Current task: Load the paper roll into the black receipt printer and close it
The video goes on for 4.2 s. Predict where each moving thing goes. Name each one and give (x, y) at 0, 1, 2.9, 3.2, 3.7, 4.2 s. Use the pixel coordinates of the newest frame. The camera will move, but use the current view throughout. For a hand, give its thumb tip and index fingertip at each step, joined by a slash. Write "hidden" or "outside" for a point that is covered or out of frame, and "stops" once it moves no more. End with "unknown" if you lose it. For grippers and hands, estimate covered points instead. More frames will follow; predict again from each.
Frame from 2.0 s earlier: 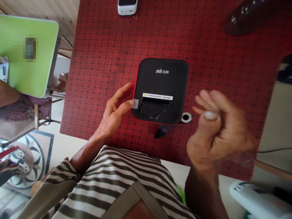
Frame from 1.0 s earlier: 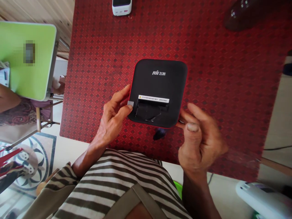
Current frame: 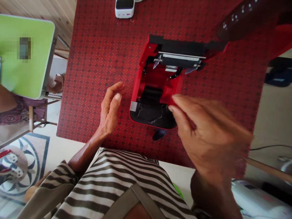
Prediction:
black paper roll with white ends: (152, 96) (154, 95) hidden hidden outside (194, 80)
left hand: (118, 94)/(123, 86) (115, 92)/(127, 91) stops
right hand: (170, 107)/(161, 99) (153, 96)/(148, 97) unknown

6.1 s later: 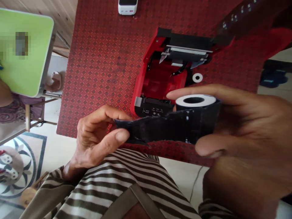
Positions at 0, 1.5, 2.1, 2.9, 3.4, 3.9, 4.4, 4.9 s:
black and red receipt printer with hinged lid: (167, 78) (167, 78) (167, 78) (167, 78) (167, 78) (167, 79) (165, 88) (165, 89)
slimmer black paper roll with white ends: (196, 117) (154, 86) (153, 85) (160, 84) stops
left hand: (127, 127)/(125, 126) (144, 105)/(151, 107) (148, 98)/(150, 105) (157, 102)/(163, 101) (150, 116)/(156, 110) (149, 117)/(157, 116) (149, 119)/(158, 115) (152, 120)/(158, 116)
right hand: (195, 156)/(175, 97) (162, 86)/(151, 92) (157, 86)/(146, 91) (170, 104)/(152, 104) (167, 117)/(151, 114) (181, 81)/(172, 64) (165, 109)/(160, 97) (162, 113)/(158, 95)

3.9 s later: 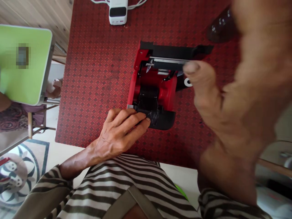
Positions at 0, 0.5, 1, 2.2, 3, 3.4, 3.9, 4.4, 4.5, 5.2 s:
black and red receipt printer with hinged lid: (156, 86) (156, 95) (156, 96) (155, 97) (156, 88) stops
slimmer black paper roll with white ends: (149, 92) (149, 92) (149, 92) (149, 92) (149, 92) (149, 92) (145, 91) (148, 92) (149, 93) (162, 100)
left hand: (142, 124)/(149, 123) (142, 126)/(150, 122) (144, 127)/(150, 123) (130, 106)/(130, 95) (128, 105)/(129, 95) (117, 97)/(117, 92) (120, 98)/(122, 95) stops
right hand: (169, 89)/(160, 72) (157, 116)/(150, 104) (154, 120)/(148, 102) (171, 128)/(162, 111) (170, 127)/(163, 110) (170, 107)/(161, 95) (147, 88)/(141, 92) (148, 92)/(141, 93) (149, 94)/(141, 92) (163, 104)/(159, 97)

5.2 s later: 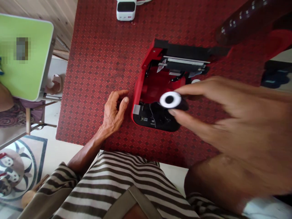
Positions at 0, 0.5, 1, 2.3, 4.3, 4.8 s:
black paper roll with white ends: (195, 82) (195, 82) (195, 82) (221, 131) (181, 122) (170, 126)
slimmer black paper roll with white ends: (173, 102) (199, 111) (184, 112) hidden hidden hidden
right hand: (172, 105)/(168, 98) (194, 114)/(204, 107) (181, 117)/(182, 109) (195, 144)/(186, 111) unknown

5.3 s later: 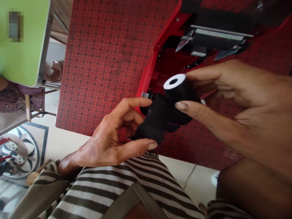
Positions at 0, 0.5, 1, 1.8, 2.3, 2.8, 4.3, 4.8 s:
black and red receipt printer with hinged lid: (182, 64) (182, 64) (182, 64) (182, 64) (182, 64) (178, 72) (176, 86) (176, 86)
black paper roll with white ends: (182, 94) (174, 85) (166, 85) (164, 85) (164, 80) (166, 85) stops
left hand: (159, 144)/(156, 106) (152, 128)/(157, 108) (157, 122)/(163, 112) (159, 118)/(160, 107) (159, 117)/(158, 104) (161, 124)/(160, 108) (141, 117)/(142, 115) (145, 96)/(141, 75)
right hand: (178, 97)/(173, 82) (176, 92)/(168, 85) (169, 86)/(159, 91) (167, 84)/(162, 89) (168, 81)/(158, 83) (227, 34)/outside (162, 170)/(155, 175) (201, 104)/(201, 103)

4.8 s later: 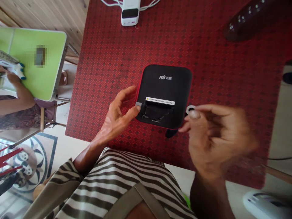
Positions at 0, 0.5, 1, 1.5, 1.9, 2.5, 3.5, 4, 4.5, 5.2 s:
black and red receipt printer with hinged lid: (164, 96) (163, 96) (165, 87) (165, 85) stops
black paper roll with white ends: (157, 96) (157, 96) (157, 96) (157, 96) (158, 93) (160, 94) (194, 123) (248, 72) (194, 82) (194, 82)
left hand: (140, 105)/(136, 88) (140, 104)/(139, 89) (140, 104)/(138, 90) (128, 99)/(129, 89) (122, 96)/(126, 90) (122, 95)/(128, 90) (125, 113)/(135, 95) (127, 109)/(136, 98) (121, 105)/(130, 99) (120, 105)/(125, 99)
right hand: (186, 111)/(188, 110) (170, 126)/(172, 114) (168, 126)/(172, 115) (179, 109)/(174, 100) (159, 95)/(153, 97) (159, 96)/(154, 97) (202, 132)/(180, 115) (233, 72)/(243, 74) (183, 90)/(189, 81) (179, 114)/(180, 103)

